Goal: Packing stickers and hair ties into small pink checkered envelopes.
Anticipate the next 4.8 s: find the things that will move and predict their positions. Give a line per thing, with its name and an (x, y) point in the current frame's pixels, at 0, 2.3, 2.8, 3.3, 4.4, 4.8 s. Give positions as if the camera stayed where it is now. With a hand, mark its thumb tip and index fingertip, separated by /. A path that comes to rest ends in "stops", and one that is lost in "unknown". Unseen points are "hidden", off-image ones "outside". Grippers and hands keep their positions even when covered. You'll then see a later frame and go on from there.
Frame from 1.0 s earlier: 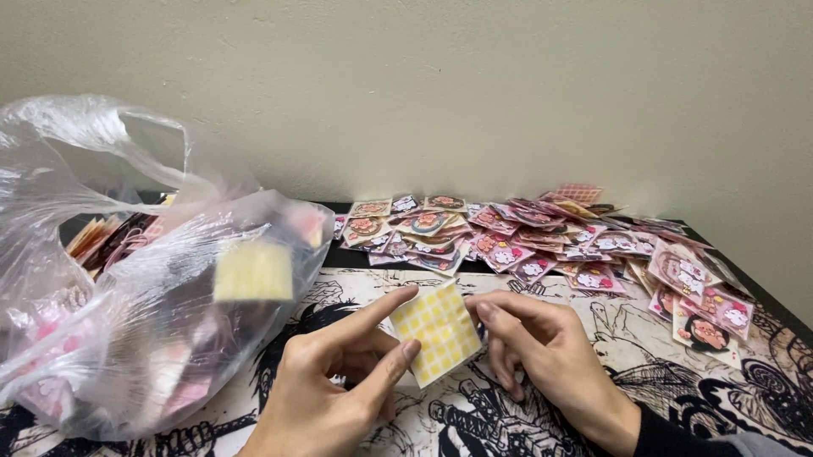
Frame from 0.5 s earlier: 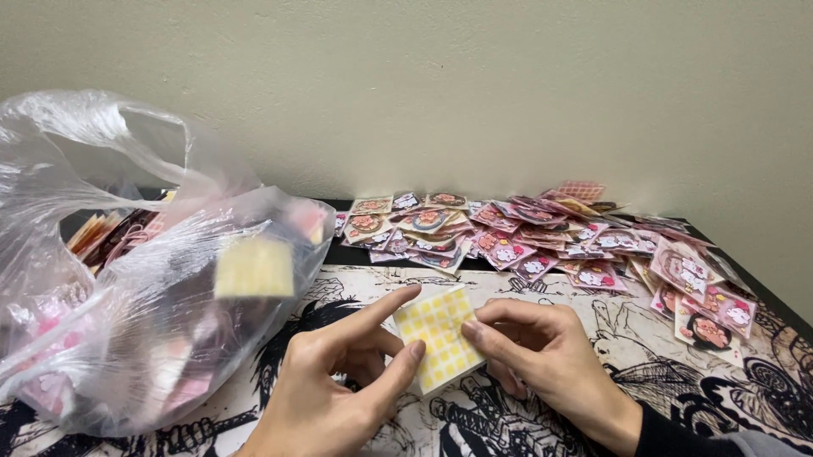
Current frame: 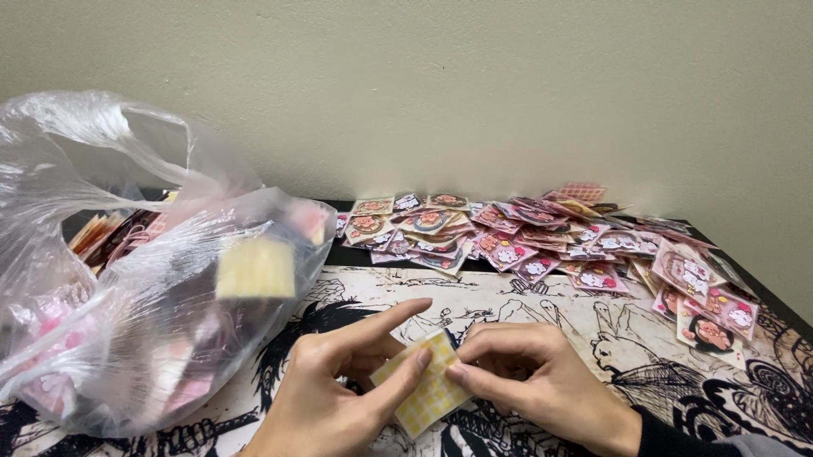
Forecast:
salmon-pink checkered envelope: hidden hidden hidden (202, 197) (434, 340) (424, 347)
left hand: (422, 371)/(429, 304) (372, 270)/(384, 256) (114, 242)/(125, 229) (201, 221)/(216, 194) (413, 321)/(410, 291) (428, 376)/(435, 354)
right hand: (459, 379)/(449, 378) (523, 294)/(543, 260) unknown

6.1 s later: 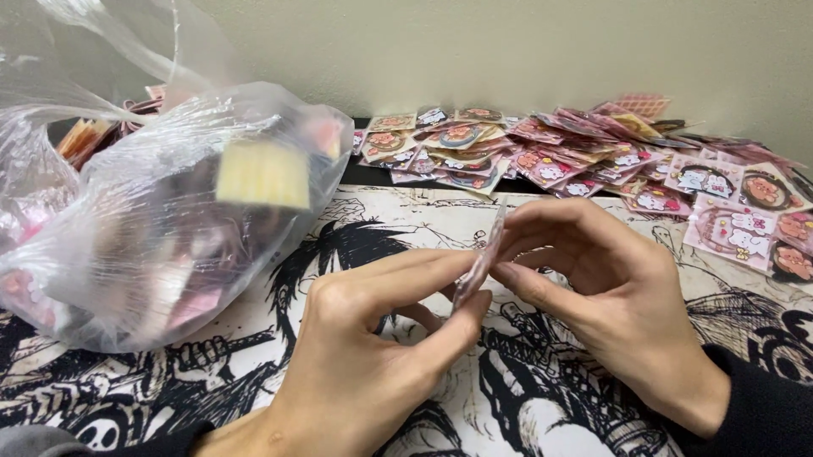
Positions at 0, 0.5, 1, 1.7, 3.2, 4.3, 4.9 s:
salmon-pink checkered envelope: (481, 260) (484, 258) (476, 243) (476, 250) (450, 267) (473, 280) (486, 281)
left hand: (475, 316)/(500, 259) (477, 312)/(503, 275) (450, 277)/(475, 257) (453, 273)/(483, 277) (425, 287)/(442, 275) (436, 285)/(442, 286) (446, 312)/(449, 304)
right hand: (509, 285)/(503, 213) (507, 288)/(495, 217) (548, 238)/(550, 175) (549, 234)/(520, 171) (556, 234)/(540, 203) (509, 271)/(496, 279) (516, 270)/(502, 269)

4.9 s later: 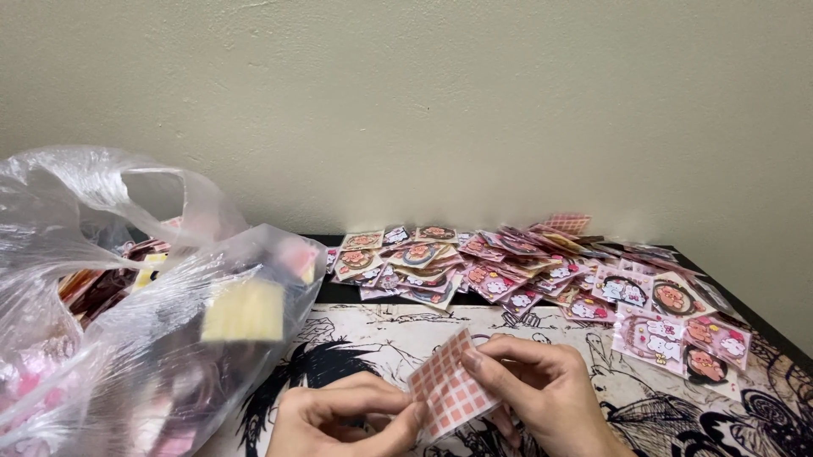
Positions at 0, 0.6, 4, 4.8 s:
salmon-pink checkered envelope: (451, 385) (440, 365) hidden hidden
left hand: (414, 421)/(417, 412) (410, 401)/(412, 410) (368, 165)/(381, 164) (476, 4)/(476, 23)
right hand: (477, 371)/(466, 368) (451, 424)/(440, 412) (489, 265)/(472, 251) (487, 95)/(486, 32)

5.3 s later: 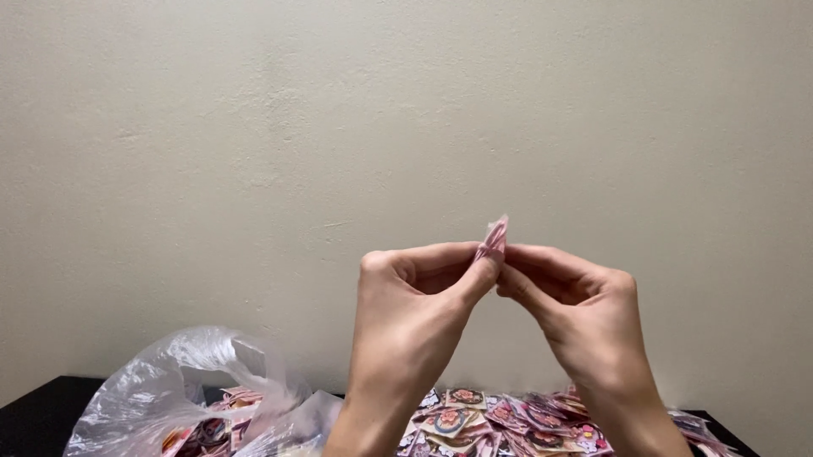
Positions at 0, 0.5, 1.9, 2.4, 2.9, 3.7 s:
bright pink checkered envelope: (492, 244) (472, 311) (470, 284) (478, 290) (458, 312) hidden
left hand: (500, 268)/(494, 244) (459, 323)/(454, 317) (452, 288)/(457, 294) (459, 294)/(464, 301) (467, 319)/(444, 261) (424, 432)/(435, 400)
right hand: (498, 277)/(493, 246) (499, 317)/(500, 287) (557, 274)/(556, 252) (514, 289)/(497, 291) (490, 311)/(480, 304) (474, 411)/(466, 408)

